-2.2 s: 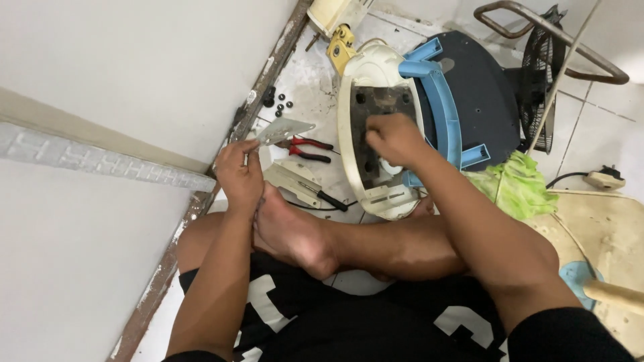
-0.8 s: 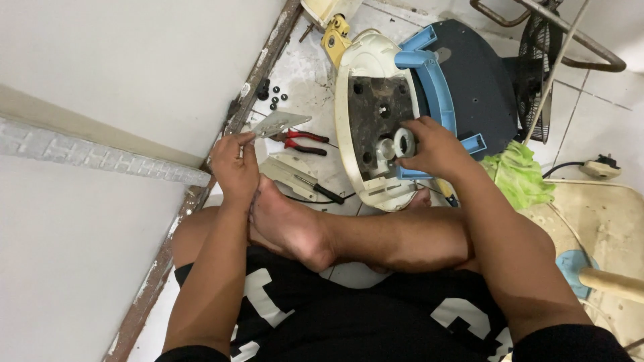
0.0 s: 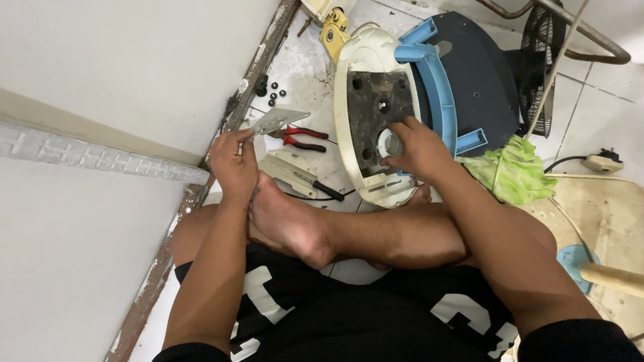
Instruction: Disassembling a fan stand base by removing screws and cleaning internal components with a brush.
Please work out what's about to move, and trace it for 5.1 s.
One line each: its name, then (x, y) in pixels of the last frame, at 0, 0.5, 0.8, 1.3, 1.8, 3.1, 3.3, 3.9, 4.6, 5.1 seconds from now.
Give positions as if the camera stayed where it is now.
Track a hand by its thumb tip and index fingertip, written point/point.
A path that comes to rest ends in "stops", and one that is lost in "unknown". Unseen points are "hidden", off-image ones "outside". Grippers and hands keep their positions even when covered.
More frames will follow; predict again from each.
gray triangular metal plate: (276, 122) (275, 121) (276, 122) (277, 121) (275, 121) (348, 173) (345, 184) (300, 154) (298, 156) (308, 130)
yellow paintbrush with blue handle tip: (446, 185) (446, 185) (446, 185) (446, 185) (446, 185) (446, 185) (446, 185) (459, 182) (473, 178) (397, 142)
left hand: (248, 138)/(255, 136) (246, 140)/(254, 136) (246, 138)/(254, 135) (246, 139)/(254, 136) (247, 138)/(254, 136) (355, 214)/(332, 143) (347, 224)/(351, 144) (292, 167)/(300, 125) (292, 165)/(310, 130) (330, 157)/(302, 97)
right hand: (386, 163)/(391, 129) (410, 153)/(410, 130) (396, 161)/(398, 134) (407, 183)/(410, 156) (408, 176)/(410, 153) (382, 203)/(374, 179) (372, 212)/(358, 195) (442, 191)/(439, 188) (511, 195)/(494, 190) (440, 164)/(434, 146)

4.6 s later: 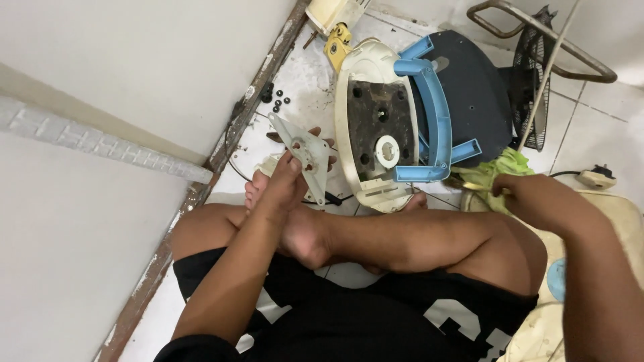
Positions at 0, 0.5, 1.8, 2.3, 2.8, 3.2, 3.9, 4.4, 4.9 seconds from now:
gray triangular metal plate: (305, 155) (316, 131) (320, 131) (320, 123) (329, 124) (323, 121) (321, 118) (330, 115) (315, 121)
yellow paintbrush with blue handle tip: (476, 185) (401, 144) (384, 134) (387, 122) (398, 104) (399, 104) (391, 110) (366, 143) (378, 124)
left hand: (299, 161)/(317, 131) (336, 157)/(311, 99) (347, 146)/(313, 96) (344, 139)/(313, 87) (351, 138)/(315, 87) (334, 132)/(305, 83) (333, 132)/(330, 125) (335, 131)/(328, 123) (300, 123)/(303, 113)
right hand: (513, 201)/(497, 197) (442, 164)/(436, 147) (405, 141)/(398, 133) (427, 113)/(407, 118) (426, 96)/(414, 101) (434, 104)/(417, 102) (405, 135)/(402, 119) (390, 158)/(377, 147) (399, 151)/(394, 134)

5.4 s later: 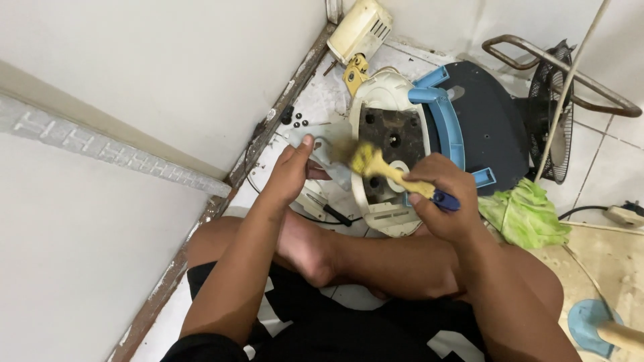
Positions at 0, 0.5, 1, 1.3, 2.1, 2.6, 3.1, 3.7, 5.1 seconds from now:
gray triangular metal plate: (324, 148) (324, 147) (319, 145) (311, 141) (325, 149) (326, 152) (326, 154) (327, 173) (369, 148)
yellow paintbrush with blue handle tip: (389, 173) (389, 185) (391, 184) (395, 189) (398, 180) (395, 183) (422, 150) (394, 160) (415, 147)
left hand: (306, 136)/(320, 147) (304, 132)/(317, 146) (289, 133)/(309, 143) (277, 132)/(299, 139) (303, 134)/(317, 146) (305, 138)/(319, 156) (304, 140)/(310, 124) (296, 143)/(320, 134) (359, 175)/(347, 145)
right hand: (409, 190)/(402, 178) (402, 190)/(396, 185) (405, 189)/(403, 187) (405, 192)/(403, 189) (418, 178)/(410, 178) (417, 179)/(407, 179) (454, 167)/(441, 158) (422, 180)/(414, 165) (403, 167)/(419, 162)

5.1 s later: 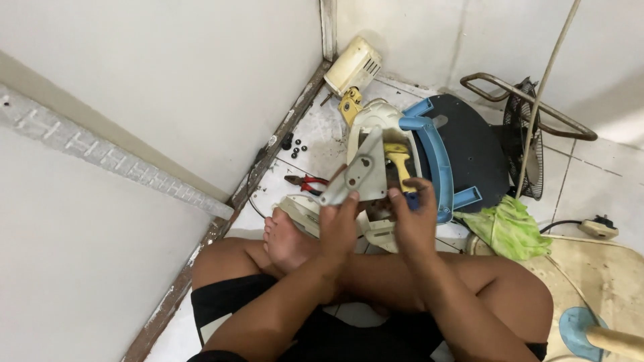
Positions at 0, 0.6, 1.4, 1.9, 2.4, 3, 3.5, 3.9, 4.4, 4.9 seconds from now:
gray triangular metal plate: (361, 173) (349, 181) (342, 178) (344, 178) (341, 181) (344, 181) (344, 180) (335, 175) (331, 167) (327, 164)
yellow paintbrush with blue handle tip: (401, 171) (392, 189) (427, 164) (433, 167) (418, 173) (417, 169) (405, 174) (393, 177) (371, 201) (383, 184)
left hand: (354, 197)/(341, 171) (341, 190)/(339, 168) (330, 193)/(330, 177) (331, 190)/(333, 176) (335, 193)/(337, 186) (338, 187)/(342, 182) (337, 184)/(343, 177) (326, 187)/(328, 175) (328, 181)/(325, 164) (314, 186)/(315, 175)
right hand: (393, 189)/(406, 184) (417, 197)/(415, 188) (446, 174)/(443, 166) (459, 175)/(454, 166) (440, 182)/(436, 175) (428, 185)/(430, 180) (416, 192)/(415, 181) (409, 204)/(410, 191) (387, 224)/(385, 212) (401, 207)/(397, 196)

